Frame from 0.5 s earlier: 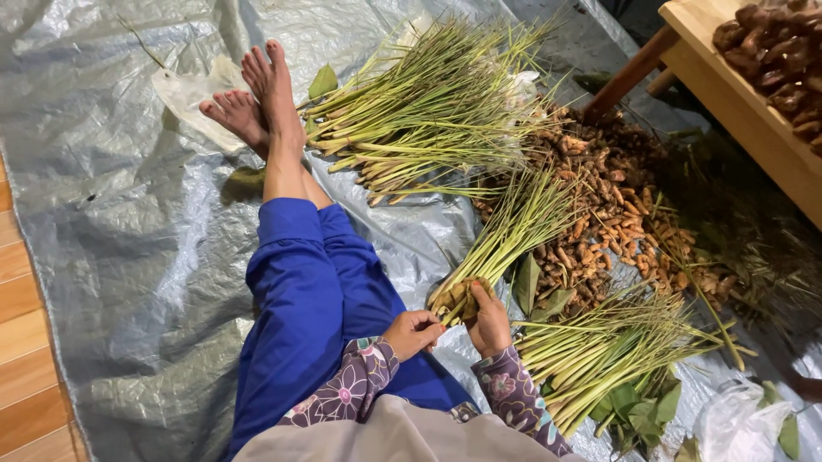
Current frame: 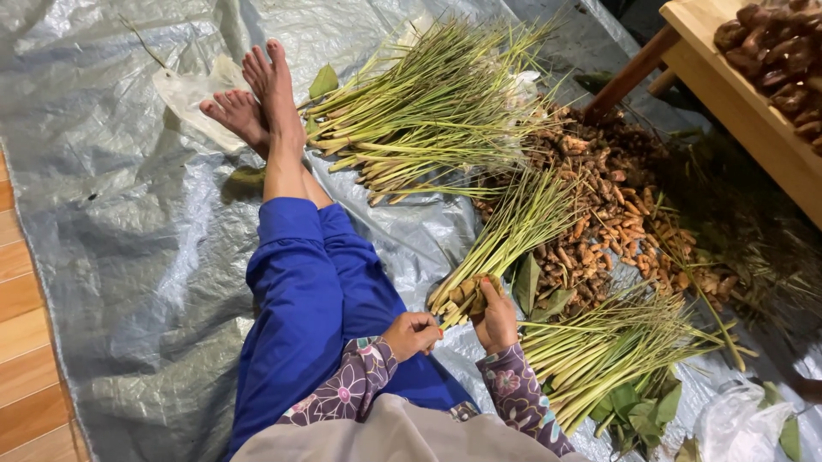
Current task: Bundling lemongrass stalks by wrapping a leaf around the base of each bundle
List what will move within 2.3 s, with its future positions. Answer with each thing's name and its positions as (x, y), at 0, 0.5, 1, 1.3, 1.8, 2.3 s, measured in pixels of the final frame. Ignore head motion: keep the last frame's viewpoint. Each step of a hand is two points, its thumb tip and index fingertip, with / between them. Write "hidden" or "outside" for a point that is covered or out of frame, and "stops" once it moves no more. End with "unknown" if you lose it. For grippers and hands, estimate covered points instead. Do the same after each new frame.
single lemongrass stalk: hidden (439, 331) (435, 337) (433, 340) (419, 360) (413, 362)
right hand: (483, 282)/(478, 279) (471, 286)/(466, 283) (486, 275)/(482, 271) (489, 275)/(486, 272) (467, 286)/(459, 282) (483, 276)/(478, 272)

